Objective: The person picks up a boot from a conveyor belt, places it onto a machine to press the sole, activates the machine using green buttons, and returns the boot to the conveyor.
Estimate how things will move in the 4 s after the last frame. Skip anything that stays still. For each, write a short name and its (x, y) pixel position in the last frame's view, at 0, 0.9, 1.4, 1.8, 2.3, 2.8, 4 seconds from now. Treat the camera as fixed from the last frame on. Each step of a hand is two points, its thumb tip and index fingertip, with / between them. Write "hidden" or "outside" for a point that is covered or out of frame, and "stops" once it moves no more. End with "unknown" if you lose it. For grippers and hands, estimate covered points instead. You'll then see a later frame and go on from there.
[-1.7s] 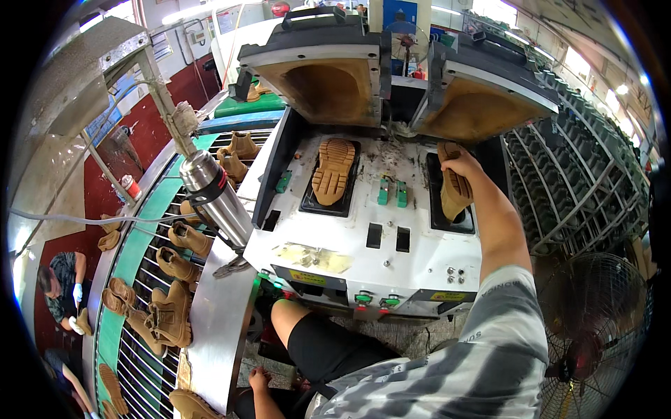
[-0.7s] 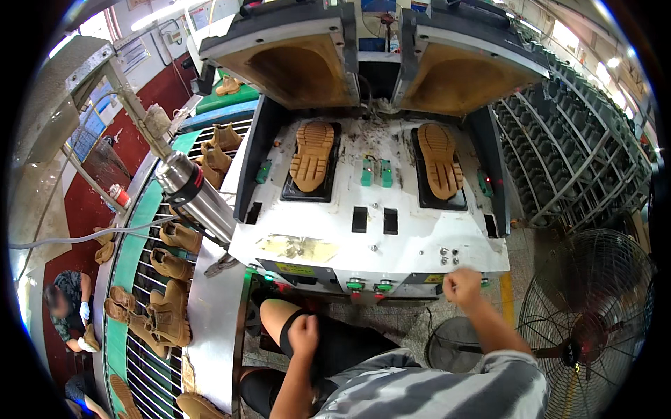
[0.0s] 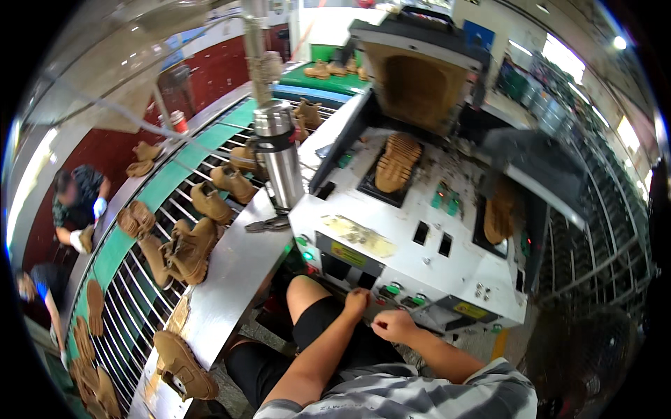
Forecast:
tan suede boot: (397, 162) (411, 158) (419, 190) (227, 284) (190, 315) stops
tan suede boot: (194, 250) (194, 250) (194, 250) (194, 250) (194, 250) (199, 245) (205, 238)
left hand: (372, 289)/(375, 294) (373, 276)/(377, 278) (355, 285)/(357, 282) (223, 325)/(215, 307) (214, 322)/(191, 330) (216, 324)/(193, 333) (219, 329)/(197, 338)
right hand: (379, 325)/(383, 324) (404, 144)/(424, 132) (399, 211)/(415, 201) (247, 297)/(241, 282) (236, 284)/(236, 272) (208, 270)/(216, 241) (208, 265)/(218, 241)

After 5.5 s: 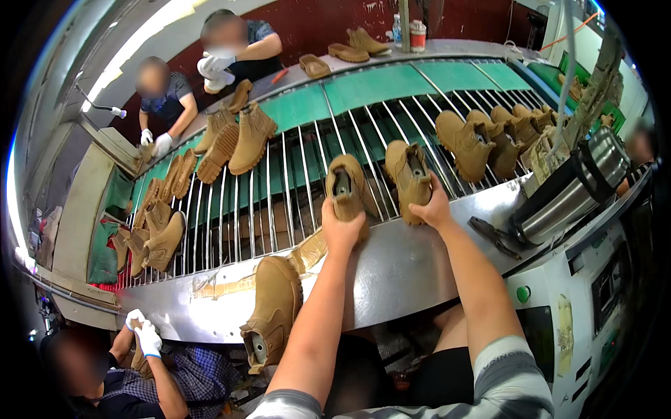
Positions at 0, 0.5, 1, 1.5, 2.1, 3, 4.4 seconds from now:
tan suede boot: (348, 194) (345, 180) (363, 177) stops
tan suede boot: (272, 311) (272, 311) (271, 315) (270, 205) (308, 187) (312, 191) (312, 191)
tan suede boot: (409, 180) (407, 161) (416, 158) (424, 159) stops
tan suede boot: (252, 138) (252, 138) (252, 138) (252, 138) (252, 138) (259, 136) outside
left hand: (358, 214)/(332, 197) (363, 220)/(339, 203) (291, 353)/(253, 343) (262, 211)/(256, 207) (313, 210)/(295, 197) (246, 158)/(252, 168) outside
right hand: (411, 205)/(424, 172) (414, 182)/(434, 164) (421, 195)/(442, 175) (413, 232)/(421, 220) (381, 253)/(382, 248) (327, 283)/(335, 282) (481, 397)/(430, 386)

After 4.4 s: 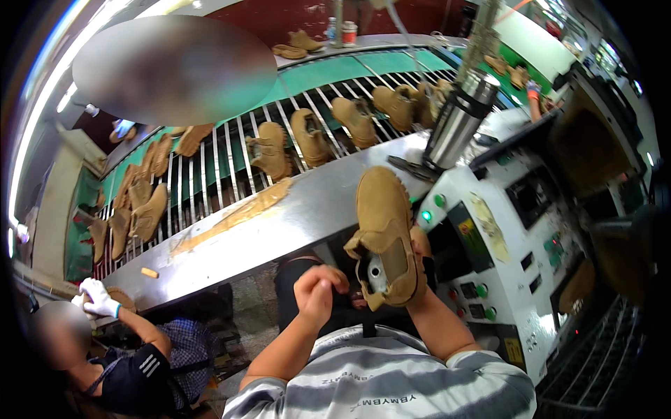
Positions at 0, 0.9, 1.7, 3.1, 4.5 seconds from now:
tan suede boot: (386, 237) (478, 238) (426, 223) (444, 244) (542, 192)
left hand: (329, 276)/(337, 274) (419, 270)/(434, 244) (412, 236)/(427, 234) (411, 266)/(419, 258) (410, 262)/(414, 264)
right hand: (419, 238)/(376, 234) (482, 269)/(484, 221) (509, 195)/(522, 186) (465, 244)/(482, 228) (548, 175)/(562, 186)

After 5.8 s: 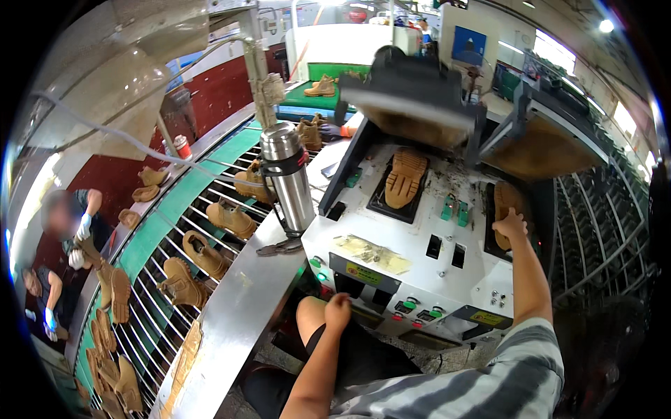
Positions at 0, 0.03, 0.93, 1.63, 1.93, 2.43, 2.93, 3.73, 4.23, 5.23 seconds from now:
tan suede boot: (510, 214) (510, 214) (464, 236) (151, 306) (157, 303) (167, 305) stops
tan suede boot: (120, 294) (120, 294) (120, 294) (120, 294) (120, 294) (120, 293) (122, 300) (227, 373) (316, 349) (410, 348)
left hand: (344, 294)/(344, 291) (351, 297)/(352, 294) (365, 321)/(367, 289) (158, 303)/(150, 305) (176, 314)/(158, 312) (128, 307)/(123, 294) (131, 315)/(118, 302) (228, 410)/(235, 385) (277, 407)/(285, 406) (381, 400)/(375, 366)
right hand: (495, 227)/(513, 208) (498, 228)/(514, 208) (467, 270)/(462, 245) (222, 323)/(221, 318) (215, 321)/(217, 318) (215, 323)/(218, 320) (212, 324)/(216, 322) (233, 364)/(224, 349) (355, 341)/(306, 340) (421, 365)/(417, 302)

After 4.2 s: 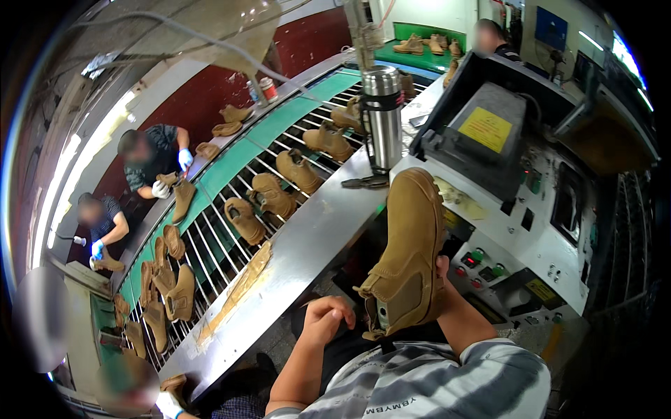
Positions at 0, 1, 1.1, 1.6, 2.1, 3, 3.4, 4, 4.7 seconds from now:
tan suede boot: hidden hidden hidden hidden hidden (490, 135) (490, 135) (490, 139) (485, 171)
tan suede boot: (406, 255) (492, 277) (499, 276) (581, 239) (587, 191) (581, 197) (581, 197) hidden hidden
left hand: (348, 310)/(355, 312) (439, 331)/(445, 292) (446, 329)/(458, 289) (447, 299)/(452, 293) (431, 286)/(432, 286) (495, 287)/(493, 287) (385, 237)/(382, 244) (295, 281)/(297, 289) (301, 262)/(303, 261)
right hand: (439, 256)/(395, 249) (487, 296)/(493, 239) (488, 297)/(502, 240) (565, 271)/(592, 239) (584, 177)/(603, 172) (562, 324)/(556, 329) (469, 279)/(472, 278) (482, 129)/(506, 121) (450, 190)/(457, 183)

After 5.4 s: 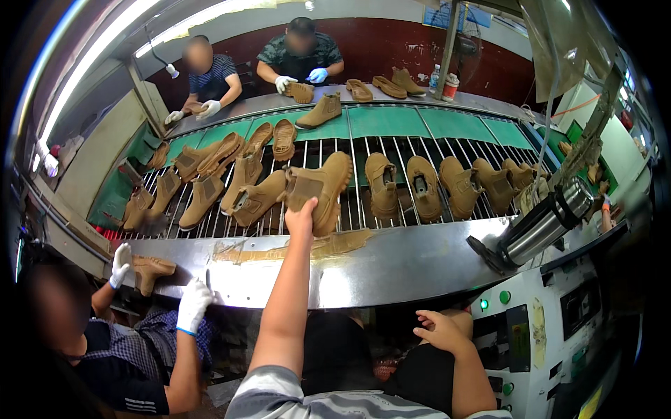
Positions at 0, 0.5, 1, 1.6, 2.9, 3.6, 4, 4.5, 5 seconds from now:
tan suede boot: (318, 192) (329, 189) (332, 196) stops
left hand: (314, 200)/(308, 195) (336, 211)/(320, 198) (337, 240)/(331, 231) (333, 239)/(328, 233) (327, 239)/(322, 232) (324, 240)/(320, 234) (323, 240)/(318, 233) (321, 240)/(316, 235) (294, 271)/(294, 253)
right hand: (416, 331)/(419, 312) (436, 274)/(438, 263) (448, 245)/(451, 246) (446, 244)/(449, 245) (440, 244)/(442, 246) stops

